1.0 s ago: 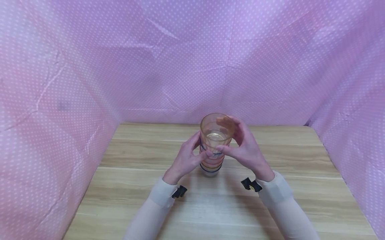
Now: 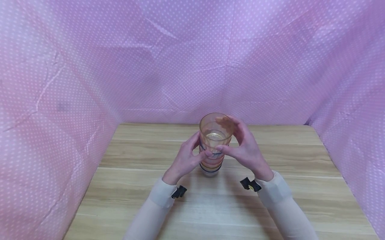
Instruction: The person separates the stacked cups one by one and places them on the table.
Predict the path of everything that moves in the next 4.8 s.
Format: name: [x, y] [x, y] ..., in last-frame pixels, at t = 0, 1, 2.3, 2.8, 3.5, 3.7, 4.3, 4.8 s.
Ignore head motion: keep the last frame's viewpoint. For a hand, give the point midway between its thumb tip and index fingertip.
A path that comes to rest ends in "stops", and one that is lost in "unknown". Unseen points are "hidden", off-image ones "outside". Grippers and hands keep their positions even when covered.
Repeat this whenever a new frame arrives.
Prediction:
yellow translucent plastic cup: [216, 131] [219, 127] [242, 130] [259, 137] [254, 145] [250, 147] [243, 148] [237, 150]
right hand: [220, 133] [222, 129] [247, 135] [263, 142] [257, 148] [252, 149] [244, 150] [239, 150]

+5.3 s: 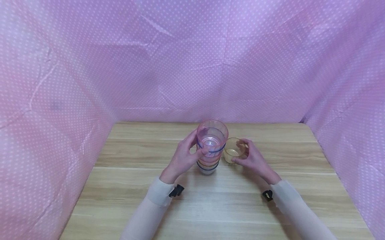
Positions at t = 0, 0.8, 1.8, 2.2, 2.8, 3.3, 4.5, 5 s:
right hand: [236, 152] [238, 149] [242, 142] [230, 140] [218, 139] [219, 139] [217, 139] [213, 137]

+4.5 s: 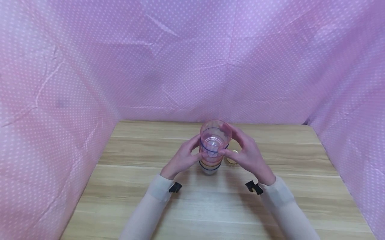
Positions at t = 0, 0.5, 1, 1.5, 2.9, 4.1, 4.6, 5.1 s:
pink translucent plastic cup: [215, 135] [215, 135] [215, 135] [215, 135] [216, 135] [217, 134] [220, 131] [233, 129]
right hand: [221, 139] [217, 138] [216, 138] [217, 139] [217, 139] [218, 138] [221, 134] [234, 132]

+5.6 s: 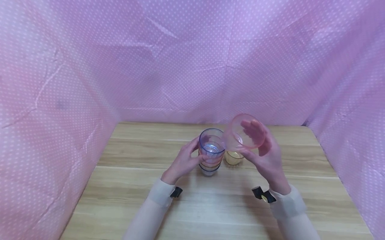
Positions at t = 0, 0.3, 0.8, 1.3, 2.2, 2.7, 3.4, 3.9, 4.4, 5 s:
pink translucent plastic cup: [245, 133] [252, 136] [262, 138] [265, 142] [267, 145] [266, 147] [262, 149] [260, 152] [258, 153] [257, 154]
right hand: [244, 136] [253, 139] [262, 142] [267, 146] [270, 148] [269, 149] [265, 151] [263, 153] [262, 155] [261, 156]

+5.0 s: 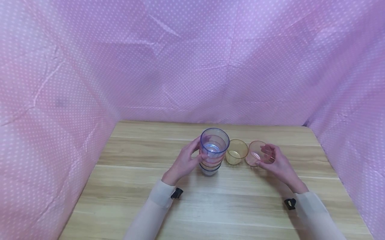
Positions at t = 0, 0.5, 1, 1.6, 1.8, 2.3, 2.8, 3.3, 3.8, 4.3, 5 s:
right hand: [261, 156] [267, 151] [259, 146] [230, 148] [225, 146] [216, 146] [216, 146] [216, 147] [216, 147] stops

